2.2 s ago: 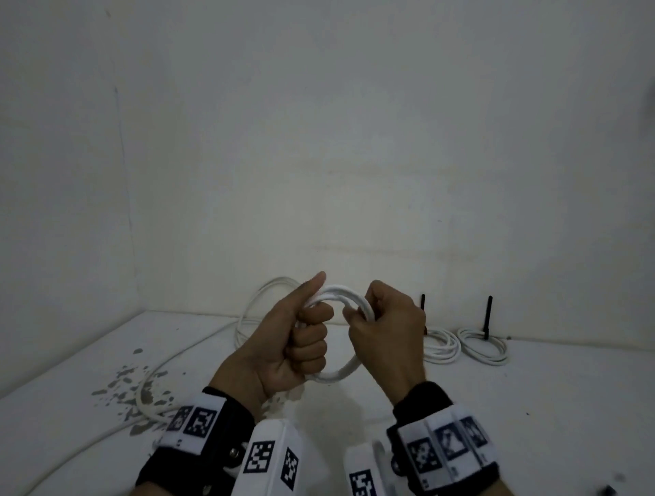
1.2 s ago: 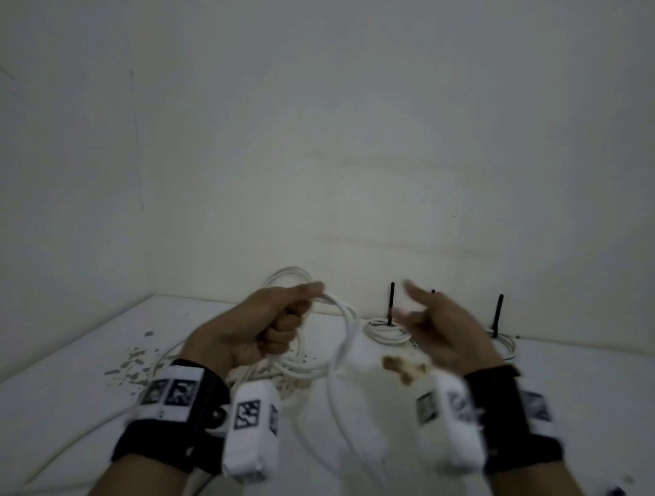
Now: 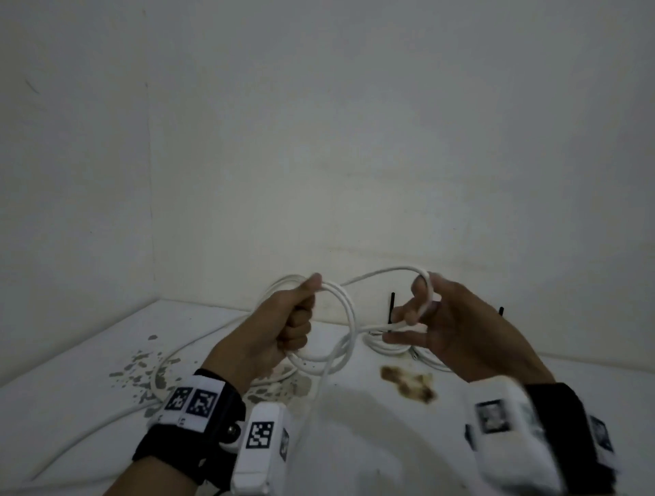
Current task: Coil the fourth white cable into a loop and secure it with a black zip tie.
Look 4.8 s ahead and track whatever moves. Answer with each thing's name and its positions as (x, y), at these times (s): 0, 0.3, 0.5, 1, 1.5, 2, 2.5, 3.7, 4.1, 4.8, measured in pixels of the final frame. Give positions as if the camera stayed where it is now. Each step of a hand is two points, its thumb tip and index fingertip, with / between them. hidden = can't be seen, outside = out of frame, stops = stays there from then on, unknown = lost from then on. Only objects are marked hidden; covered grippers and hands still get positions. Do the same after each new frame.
white cable: (323, 327) (295, 326) (285, 307) (275, 311) (278, 308) (273, 299) (233, 285) (344, 338) (323, 320) (255, 273)
left hand: (331, 283)/(299, 306) (299, 273)/(268, 299) (273, 257)/(255, 288) (260, 258)/(243, 287) (261, 264)/(250, 286) (250, 262)/(235, 282) (194, 247)/(199, 274) (349, 273)/(337, 315) (312, 260)/(292, 295) (219, 243)/(212, 272)
right hand: (415, 279)/(423, 311) (388, 285)/(421, 321) (376, 285)/(359, 289) (370, 299)/(386, 322) (379, 306)/(395, 341) (417, 305)/(432, 338) (357, 319)/(375, 348) (351, 290)/(382, 307) (381, 312)/(378, 351) (395, 316)/(398, 349)

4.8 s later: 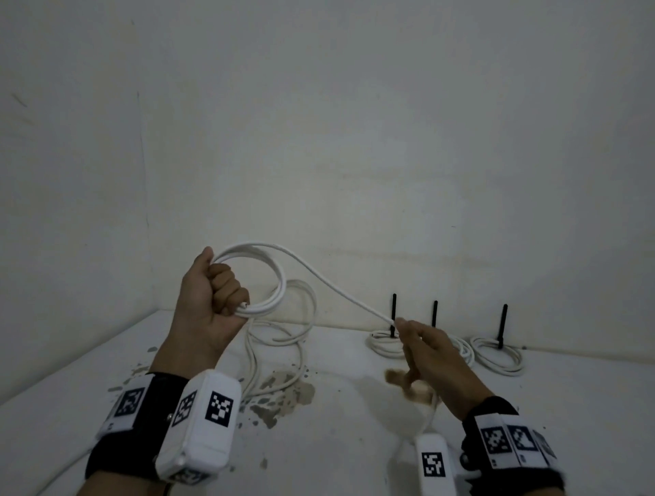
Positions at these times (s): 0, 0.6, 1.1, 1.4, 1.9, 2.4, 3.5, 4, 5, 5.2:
white cable: (252, 280) (239, 285) (244, 298) (266, 304) (312, 318) (317, 331) (325, 326) (329, 328) (333, 331) (337, 335)
left hand: (214, 251)/(207, 282) (195, 259)/(197, 287) (214, 272)/(205, 298) (226, 268)/(223, 298) (303, 256)/(323, 291) (324, 263)/(351, 312) (319, 263)/(298, 301) (323, 284)/(291, 294) (329, 280)/(301, 305) (331, 285)/(301, 308)
right hand: (397, 318)/(402, 353) (361, 320)/(328, 320) (326, 338)/(315, 345) (283, 357)/(307, 391) (320, 303)/(304, 319) (323, 300)/(313, 315) (373, 298)/(363, 322) (350, 314)/(338, 314) (330, 317)/(338, 298) (332, 324)/(342, 309)

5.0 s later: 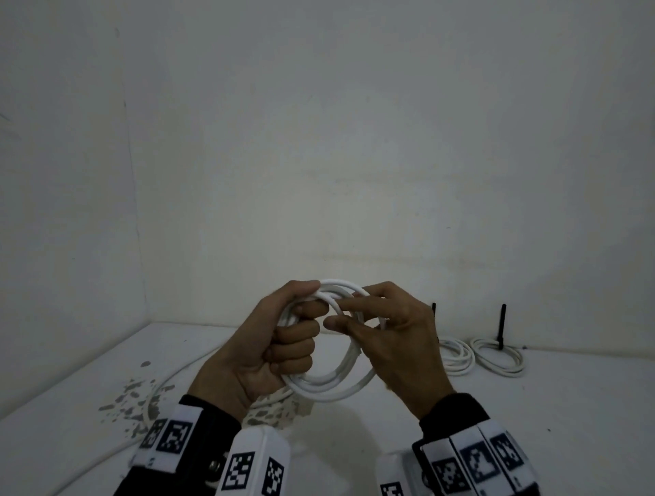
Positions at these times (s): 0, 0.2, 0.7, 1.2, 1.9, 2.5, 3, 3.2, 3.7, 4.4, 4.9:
white cable: (330, 341) (333, 344) (331, 340) (335, 358) (338, 360) (331, 358) (324, 343) (329, 343) (334, 354) (313, 358) (334, 351)
left hand: (323, 288)/(295, 314) (325, 293)/(295, 317) (327, 283)/(287, 314) (332, 290)/(332, 328) (342, 296)/(324, 328) (338, 294)/(324, 325) (321, 272)/(317, 307) (325, 273)/(324, 311) (338, 286)/(331, 324) (329, 291)/(315, 327) (343, 288)/(337, 312)
right hand: (326, 325)/(334, 306) (328, 332)/(338, 316) (338, 302)/(356, 290) (380, 288)/(377, 317) (407, 277)/(393, 302) (356, 286)/(377, 335) (348, 293)/(356, 333) (373, 284)/(349, 313) (402, 275)/(383, 306) (378, 303)/(364, 316) (352, 283)/(343, 317)

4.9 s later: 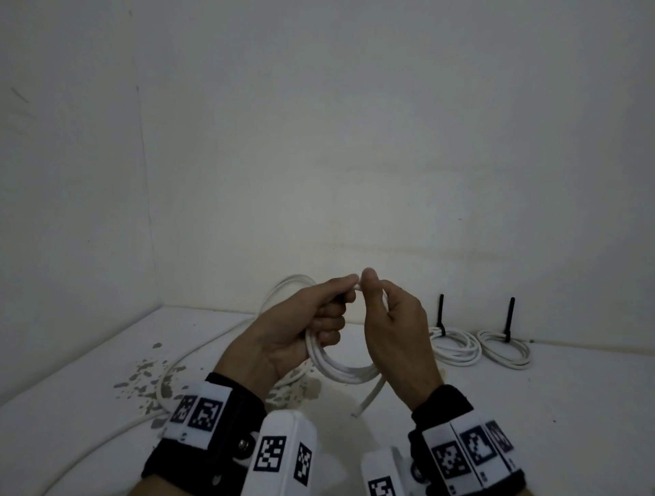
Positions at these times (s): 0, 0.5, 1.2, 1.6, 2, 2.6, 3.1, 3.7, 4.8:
white cable: (346, 335) (357, 327) (326, 290) (325, 288) (332, 283) (331, 286) (331, 287) (301, 283) (358, 357)
left hand: (356, 274)/(350, 298) (347, 266)/(333, 300) (279, 258)/(292, 287) (274, 258)/(291, 287) (284, 246)/(305, 285) (285, 249)/(301, 294) (289, 244)/(303, 287) (265, 240)/(259, 280) (343, 281)/(347, 339)
right hand: (366, 269)/(354, 303) (380, 266)/(368, 301) (361, 297)/(353, 283) (361, 297)/(362, 290) (369, 290)/(359, 290) (353, 303)/(350, 300) (348, 298)/(352, 308) (337, 309)/(345, 314) (349, 294)/(356, 325)

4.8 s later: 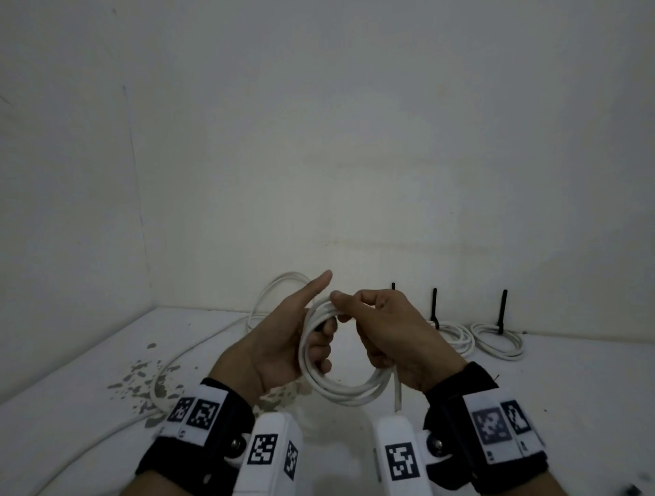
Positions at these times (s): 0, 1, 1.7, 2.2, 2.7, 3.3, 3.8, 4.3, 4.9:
white cable: (346, 352) (374, 367) (540, 388) (566, 406) (515, 389) (363, 349) (324, 329) (326, 322) (333, 321)
black zip tie: hidden hidden outside (639, 464) (586, 360) (375, 305) (329, 311) (350, 303) (377, 295)
left hand: (331, 277)/(335, 334) (361, 308)/(347, 338) (507, 326)/(504, 356) (533, 341)/(534, 373) (494, 327)/(487, 356) (348, 288)/(345, 327) (308, 281)/(307, 296) (294, 283)/(301, 298) (300, 295)/(309, 307)
right hand: (336, 289)/(344, 320) (406, 289)/(392, 326) outside (644, 474)/outside (607, 348)/(603, 366) (383, 320)/(373, 312) (332, 323)/(329, 312) (342, 308)/(343, 303) (355, 305)/(369, 322)

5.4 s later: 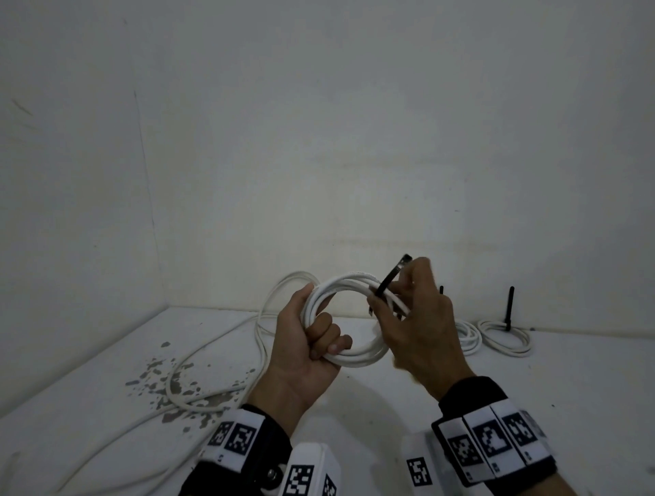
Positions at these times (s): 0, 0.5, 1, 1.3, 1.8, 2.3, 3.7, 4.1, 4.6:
white cable: (349, 319) (356, 325) (349, 346) (350, 351) (348, 341) (351, 352) (335, 346) (338, 347) (348, 347)
black zip tie: (387, 281) (381, 284) (360, 303) (356, 305) (336, 317) (365, 310) (367, 321) (355, 316) (358, 312)
left hand: (316, 288)/(324, 307) (327, 291)/(338, 308) (323, 305)/(338, 320) (347, 285)/(353, 325) (336, 290)/(329, 311) (352, 298)/(356, 308) (354, 304)/(364, 306) (351, 290)/(359, 291) (353, 286)/(363, 291)
right hand: (371, 296)/(395, 288) (372, 298)/(375, 251) (358, 316)/(345, 268) (351, 324)/(343, 269) (348, 316)/(344, 295) (377, 276)/(384, 260) (377, 294)/(370, 295) (363, 285)/(363, 297) (371, 287)/(367, 290)

